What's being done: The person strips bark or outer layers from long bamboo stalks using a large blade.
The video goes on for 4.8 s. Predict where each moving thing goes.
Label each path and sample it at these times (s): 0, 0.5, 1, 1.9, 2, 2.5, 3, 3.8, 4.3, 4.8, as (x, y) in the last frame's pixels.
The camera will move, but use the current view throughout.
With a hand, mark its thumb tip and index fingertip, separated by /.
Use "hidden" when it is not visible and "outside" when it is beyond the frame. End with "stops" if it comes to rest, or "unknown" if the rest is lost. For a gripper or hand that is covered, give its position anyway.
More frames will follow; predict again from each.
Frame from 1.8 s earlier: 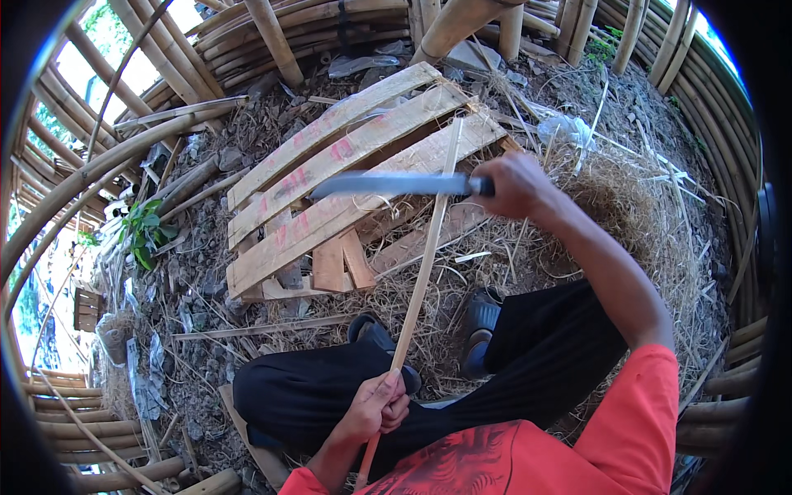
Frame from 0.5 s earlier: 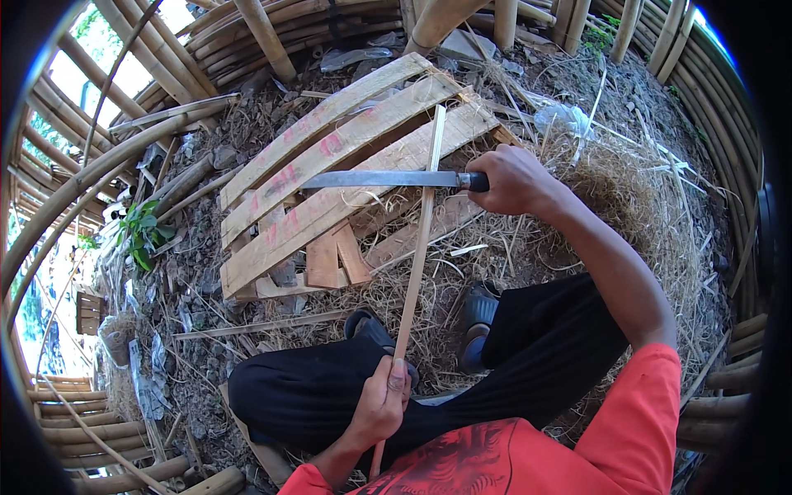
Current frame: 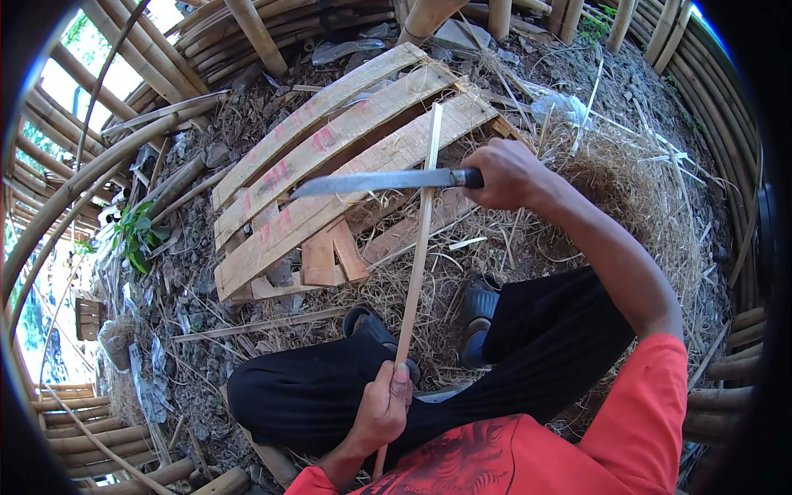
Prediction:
large knife with black handle: (394, 181) (406, 161) (464, 100) (377, 139) (370, 148) (359, 286) (365, 270) (359, 294) (374, 200) (357, 306)
long thin bamboo strip: (412, 299) (415, 301) (431, 300) (405, 337) (397, 334) (399, 324) (390, 327) stops
left hand: (402, 367)/(405, 381) (405, 372)/(405, 387) (411, 376)/(411, 386) (411, 328)/(428, 338) (404, 320)/(419, 329) (409, 319)/(413, 325) (398, 325)/(397, 330) (389, 321)/(404, 306) (392, 329)/(396, 303) (386, 325)/(402, 326)
right hand: (472, 184)/(481, 182) (484, 173)/(492, 170) (522, 135)/(530, 136) (411, 208)/(429, 214) (420, 209)/(439, 200) (440, 278)/(449, 269) (450, 256)/(458, 246) (442, 277)/(449, 270) (453, 221)/(462, 220) (442, 289)/(445, 279)

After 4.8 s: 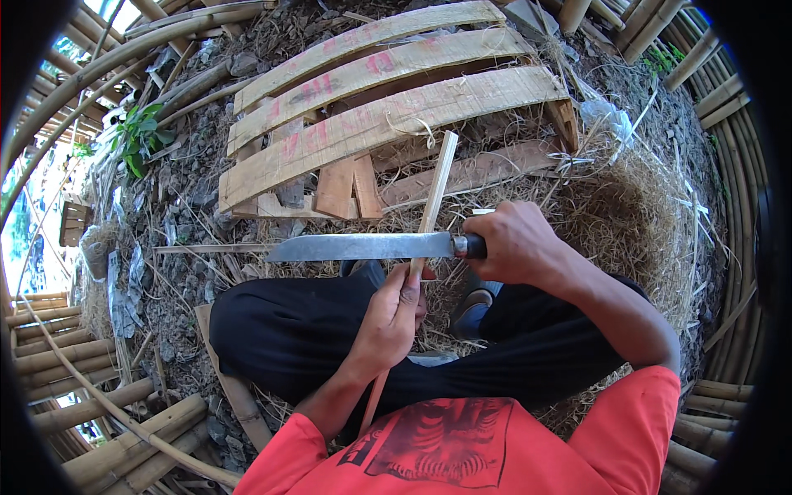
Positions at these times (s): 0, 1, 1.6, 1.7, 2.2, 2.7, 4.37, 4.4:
large knife with black handle: (381, 246) (393, 192) (376, 264) (381, 251) (430, 130) (365, 253) (356, 281) (358, 282)
left hand: (415, 275)/(430, 279) (412, 268)/(427, 279) (408, 272)/(421, 296) (405, 272)/(417, 296) (397, 263)/(416, 286) (408, 268)/(419, 286) (392, 270)/(403, 287) (393, 271)/(402, 287)
right hand: (479, 250)/(483, 241) (482, 219)/(485, 212) (475, 246)/(479, 230) (480, 234)/(484, 221) (501, 176)/(505, 172) (469, 255)/(474, 241) (455, 274)/(459, 255) (456, 272)/(460, 254)

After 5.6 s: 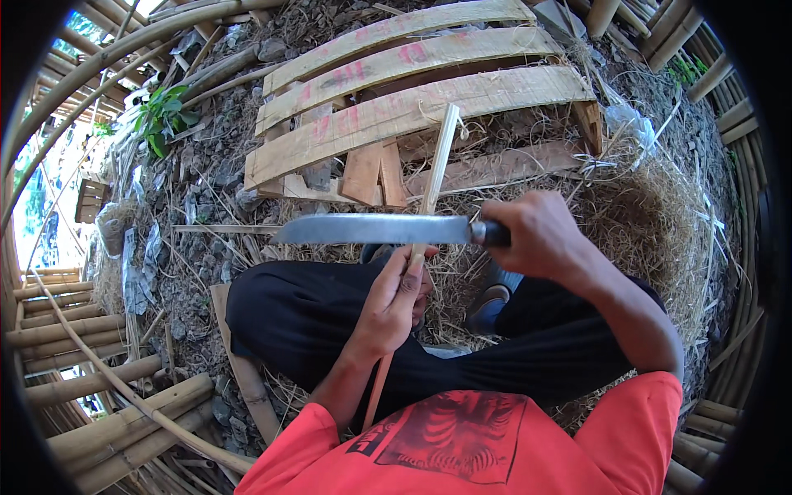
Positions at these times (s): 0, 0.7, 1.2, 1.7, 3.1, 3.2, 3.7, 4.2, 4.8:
large knife with black handle: (396, 229) (388, 226) (464, 129) (417, 170) (445, 136) (504, 89) (389, 237) (387, 243) (479, 113)
long thin bamboo strip: (412, 262) (423, 263) (422, 265) (431, 267) (419, 269) (430, 266) (418, 266) (425, 265) (430, 263)
left hand: (420, 258)/(433, 256) (428, 268)/(432, 279) (425, 260)/(433, 275) (434, 274)/(439, 288) (419, 268)/(440, 266) (425, 270)/(446, 266) (420, 263)/(433, 263) (433, 271)/(427, 247) (431, 282)/(429, 254)
right hand: (493, 236)/(499, 223) (485, 231)/(493, 219) (548, 158)/(550, 156) (503, 183)/(510, 181) (529, 168)/(527, 169) (556, 145)/(556, 151) (485, 245)/(489, 232) (482, 247)/(492, 236) (546, 158)/(554, 165)

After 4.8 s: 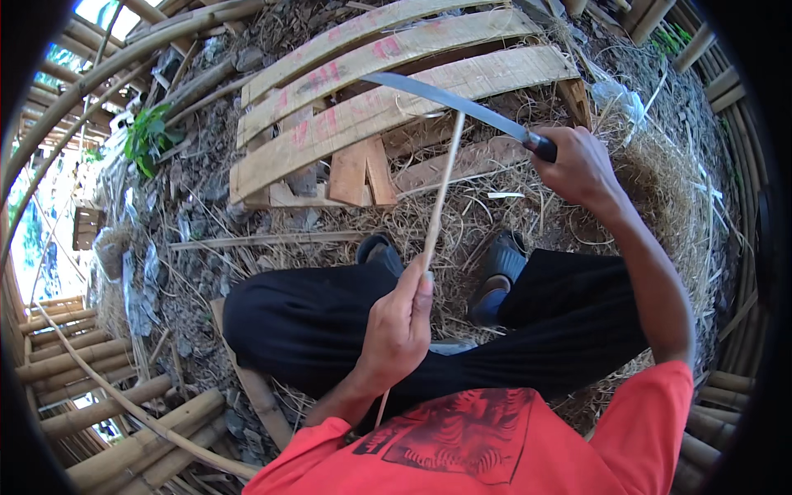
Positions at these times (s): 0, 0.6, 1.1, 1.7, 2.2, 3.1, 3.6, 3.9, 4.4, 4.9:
large knife with black handle: (463, 105) (380, 269) (436, 104) (375, 287) (405, 209) (421, 141) (444, 73) (482, 56) (481, 68) (381, 274)
long thin bamboo strip: (424, 265) (416, 270) (421, 273) (427, 255) (419, 258) (427, 257) (431, 256) (440, 255) (422, 256) (426, 251)
left hand: (426, 285)/(423, 256) (403, 265)/(420, 263) (410, 260)/(425, 261) (414, 282)/(431, 297) (410, 276)/(420, 297) unknown
right hand: (536, 146)/(545, 152) (477, 252)/(475, 242) (429, 185)/(439, 196) (466, 279)/(474, 261) (500, 208)/(503, 204) (490, 179)/(499, 181) (511, 121)/(523, 131) (520, 113)/(536, 125) (507, 135)/(524, 153) (481, 265)/(488, 253)

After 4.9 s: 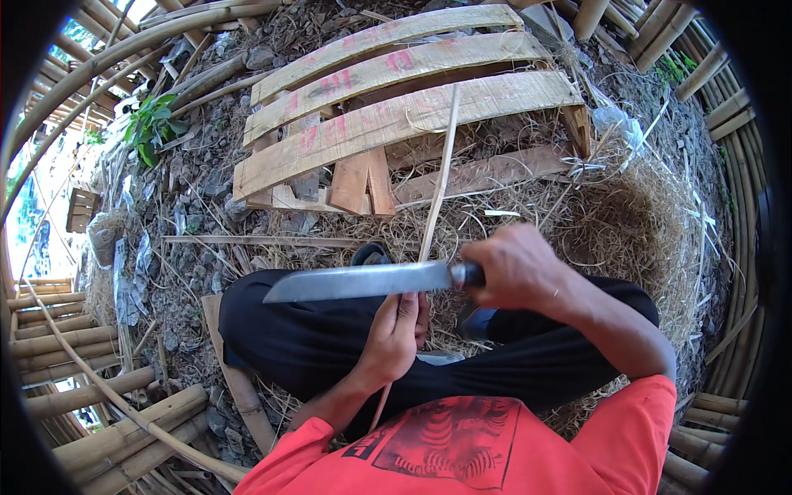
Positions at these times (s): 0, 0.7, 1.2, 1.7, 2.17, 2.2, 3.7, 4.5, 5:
large knife with black handle: (377, 280) (436, 161) (561, 101) (377, 286) (408, 191) (426, 175) (453, 135) (492, 93) (461, 121)
long thin bamboo strip: (423, 260) (429, 268) (443, 268) (426, 258) (420, 263) (423, 261) (432, 269) (441, 268) (435, 267)
left hand: (411, 286)/(421, 306) (418, 293)/(423, 311) (433, 294)/(435, 308) (421, 288)/(426, 299) (420, 290)/(422, 297) (420, 289)/(422, 296) (430, 293)/(433, 302) (433, 302)/(438, 305) (428, 300)/(432, 306)
right hand: (475, 277)/(482, 266) (513, 198)/(520, 200) (562, 136)/(573, 149) (474, 283)/(477, 267) (497, 217)/(503, 211) (506, 194)/(515, 190) (529, 173)/(527, 171) (530, 146)/(541, 162) (533, 167)/(538, 171)

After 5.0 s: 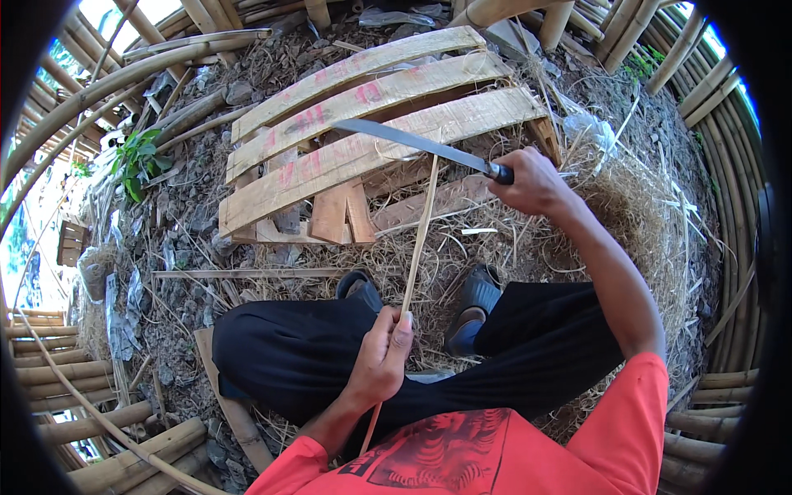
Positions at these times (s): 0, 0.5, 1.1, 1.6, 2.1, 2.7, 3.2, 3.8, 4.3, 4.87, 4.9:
large knife with black handle: (427, 146) (450, 126) (434, 119) (373, 293) (443, 155) (395, 265) (361, 308) (426, 172) (447, 136) (535, 77) (532, 85)
long thin bamboo strip: (411, 287) (419, 291) (427, 285) (423, 255) (423, 269) (427, 252) (420, 253) (419, 262) (419, 262) (460, 271) (461, 272)
left hand: (407, 318)/(412, 324) (414, 324)/(420, 329) (419, 312)/(423, 321) (394, 309)/(399, 345) (402, 322)/(404, 348) (402, 319)/(404, 349) (391, 314)/(392, 350) (403, 325)/(408, 350) (403, 312)/(408, 342) (413, 336)/(408, 369) (417, 340)/(411, 372)
right hand: (499, 182)/(505, 186) (494, 175)/(506, 186) (435, 211)/(449, 229) (463, 285)/(468, 270) (509, 191)/(510, 191) (490, 249)/(486, 241) (458, 294)/(457, 283) (491, 203)/(497, 200) (501, 186)/(508, 191) (545, 135)/(550, 145) (555, 131)/(559, 143)

